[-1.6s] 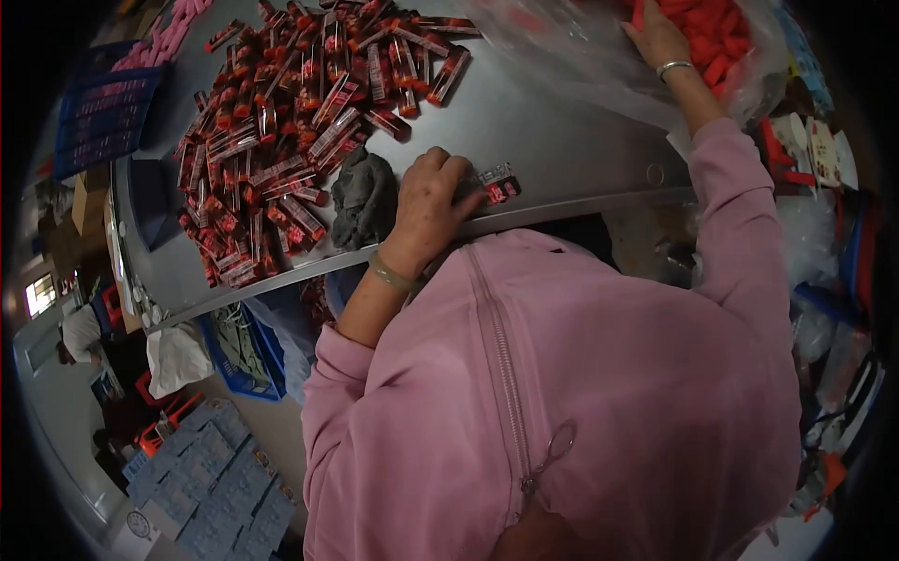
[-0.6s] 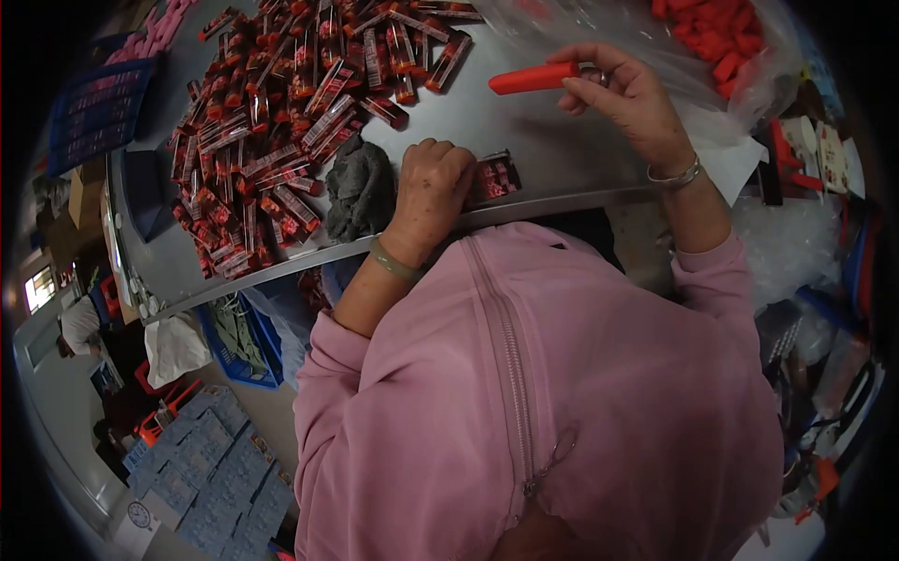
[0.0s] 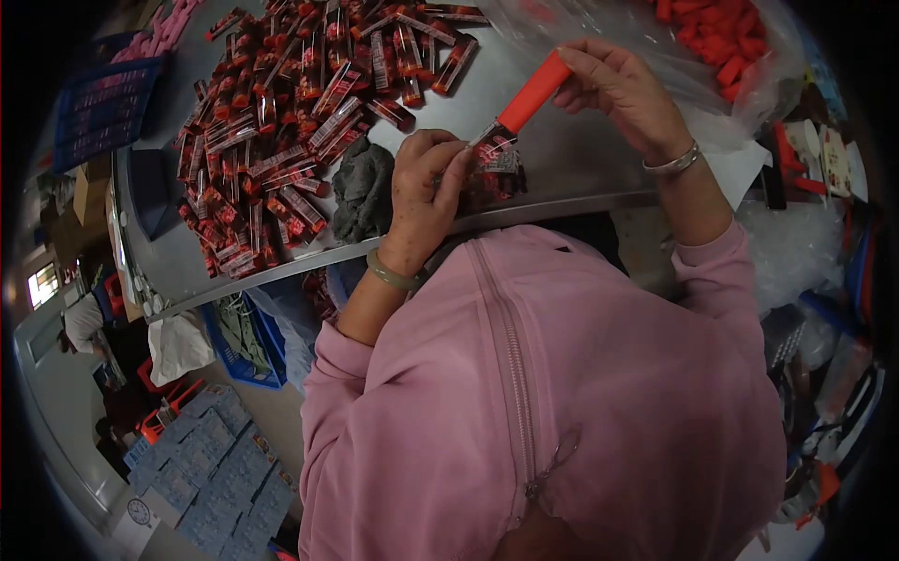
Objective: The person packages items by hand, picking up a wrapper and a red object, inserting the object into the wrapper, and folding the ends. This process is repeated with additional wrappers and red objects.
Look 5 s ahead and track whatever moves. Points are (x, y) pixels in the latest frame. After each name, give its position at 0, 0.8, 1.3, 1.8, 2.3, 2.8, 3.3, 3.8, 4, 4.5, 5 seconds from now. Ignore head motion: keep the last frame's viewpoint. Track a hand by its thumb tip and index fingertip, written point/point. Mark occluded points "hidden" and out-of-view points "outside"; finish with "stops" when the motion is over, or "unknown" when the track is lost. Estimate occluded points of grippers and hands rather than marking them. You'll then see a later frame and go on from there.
red plastic tube: (534, 93) (488, 135) (487, 141) (471, 144) (156, 202) hidden hidden hidden hidden hidden hidden
printed sleeve wrapper: (485, 146) (487, 139) (487, 144) (471, 144) (156, 202) hidden hidden hidden hidden hidden hidden
red plastic tube: hidden hidden hidden hidden hidden hidden hidden (624, 13) (630, 6) (535, 71) (523, 87)
printed sleeve wrapper: hidden hidden hidden hidden hidden (486, 166) (490, 167) (499, 169) (485, 147) (482, 146) (477, 151)
left hand: (466, 157)/(468, 149) (479, 143)/(496, 141) (472, 141)/(502, 140) (458, 150)/(482, 144) (160, 202)/(158, 207) (399, 171)/(387, 157) (477, 180)/(468, 164) (473, 170)/(477, 164) (461, 157)/(464, 150) stops
right hand: (566, 47)/(549, 53) (501, 138)/(500, 94) (490, 194)/(487, 85) (479, 198)/(458, 93) (546, 143)/(554, 69) outside (632, 9)/(633, 1) (609, 7)/outside (620, 13)/(616, 3) (554, 41)/(532, 17) (559, 31)/(534, 33)

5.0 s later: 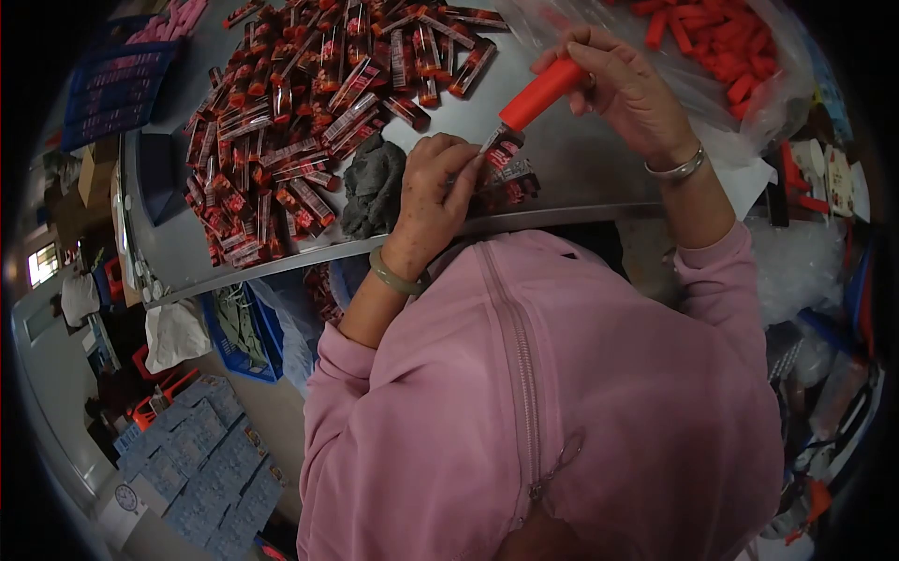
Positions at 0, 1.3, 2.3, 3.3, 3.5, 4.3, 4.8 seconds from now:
red plastic tube: (542, 94) (490, 150) (169, 209) hidden hidden hidden hidden
printed sleeve wrapper: (493, 154) (489, 152) (168, 210) hidden hidden hidden hidden
red plastic tube: hidden hidden hidden (655, 41) (658, 40) (550, 89) (535, 94)
printed sleeve wrapper: hidden hidden hidden (504, 175) (505, 172) (496, 156) (492, 155)
left hand: (475, 163)/(479, 156) (475, 145)/(505, 145) (176, 207)/(173, 216) (490, 183)/(481, 177) (485, 175)/(482, 173) (475, 161)/(479, 153) (473, 160)/(477, 151)
right hand: (581, 41)/(556, 42) (494, 192)/(487, 94) (595, 98)/(605, 49) (651, 20)/(659, 16) (651, 31)/(656, 28) (578, 54)/(560, 49) (559, 63)/(548, 58)

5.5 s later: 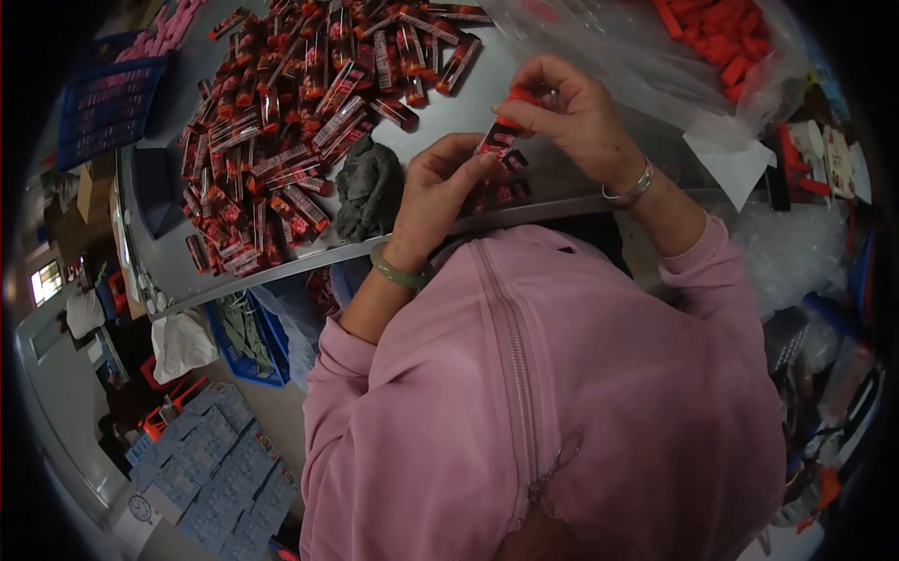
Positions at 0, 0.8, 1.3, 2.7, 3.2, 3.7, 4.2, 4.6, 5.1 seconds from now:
red plastic tube: (503, 130) (490, 147) (486, 151) hidden hidden hidden hidden hidden hidden
red plastic tube: hidden hidden hidden (660, 7) (662, 14) (611, 43) (568, 70) (549, 89) (542, 89)
printed sleeve wrapper: hidden hidden hidden (486, 162) (486, 162) (498, 161) (496, 153) stops
left hand: (489, 157)/(497, 149) (479, 145)/(503, 142) (476, 148)/(493, 138) (479, 179)/(467, 163) (483, 177)/(468, 165) (479, 166)/(476, 167) (475, 166)/(475, 162) (474, 162)/(473, 160) (484, 159)/(489, 155)
right hand: (510, 105)/(499, 83) (494, 192)/(491, 99) (491, 196)/(484, 99) (651, 12)/(652, 2) (655, 21)/(653, 9) (619, 43)/(610, 14) (587, 59)/(575, 32) (574, 66)/(559, 48) (565, 47)/(550, 48)

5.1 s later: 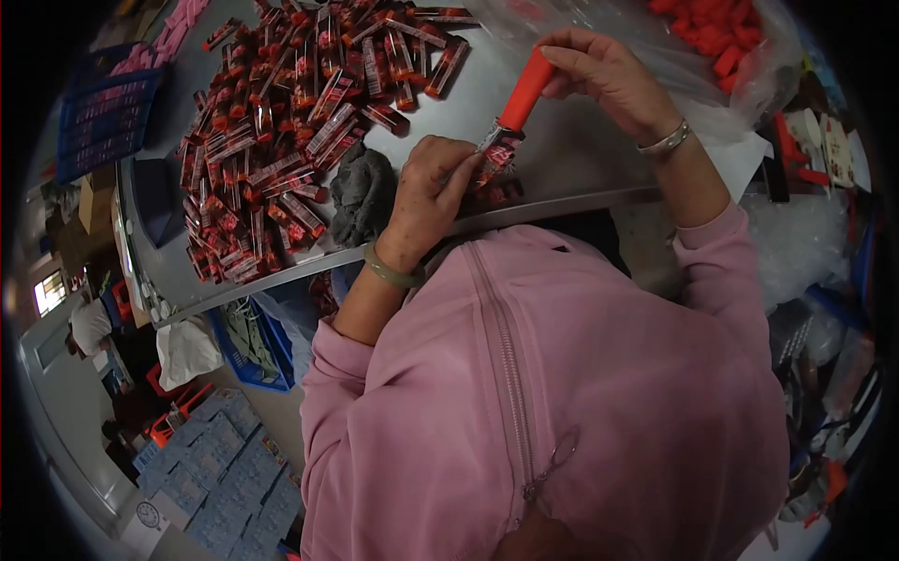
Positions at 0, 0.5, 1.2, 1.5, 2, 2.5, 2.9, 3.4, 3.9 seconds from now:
red plastic tube: (528, 88) (506, 108) (484, 152) (481, 151) (314, 168) (177, 221) hidden hidden hidden
printed sleeve wrapper: (492, 154) (492, 148) (484, 155) (482, 154) (314, 168) (177, 221) hidden hidden hidden
left hand: (474, 161)/(478, 157) (488, 152)/(492, 144) (467, 141)/(500, 142) (463, 141)/(502, 137) (300, 158)/(319, 144) (180, 207)/(179, 206) (369, 211)/(339, 180) (361, 181)/(348, 184) (363, 177)/(350, 179)
right hand: (549, 45)/(535, 46) (521, 83)/(512, 72) (493, 195)/(480, 97) (491, 200)/(484, 90) (566, 156)/(569, 120) (571, 151)/(571, 127) (571, 151)/(572, 126) (574, 150)/(580, 130) (575, 146)/(583, 130)

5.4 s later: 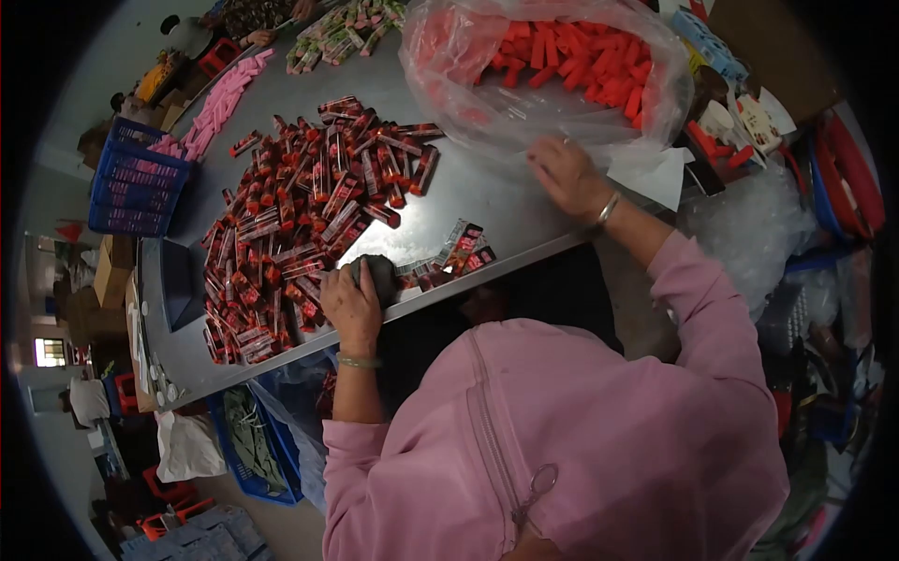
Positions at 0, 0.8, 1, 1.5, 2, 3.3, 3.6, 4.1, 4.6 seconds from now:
red plastic tube: hidden hidden (552, 109) (532, 142) (493, 167) (488, 168) (486, 173) (476, 212) (471, 208)
left hand: (362, 263)/(353, 269) (457, 249)/(441, 241) (458, 250)/(443, 241) (452, 246)/(448, 243) (444, 232)/(446, 227) unknown
right hand: (537, 167)/(532, 156) (568, 109)/(561, 102) (580, 116)/(573, 108) (553, 142)/(547, 132) (520, 137)/(503, 137) (506, 130)/(496, 137) (505, 134)/(495, 139) (474, 188)/(471, 187) (487, 184)/(465, 173)

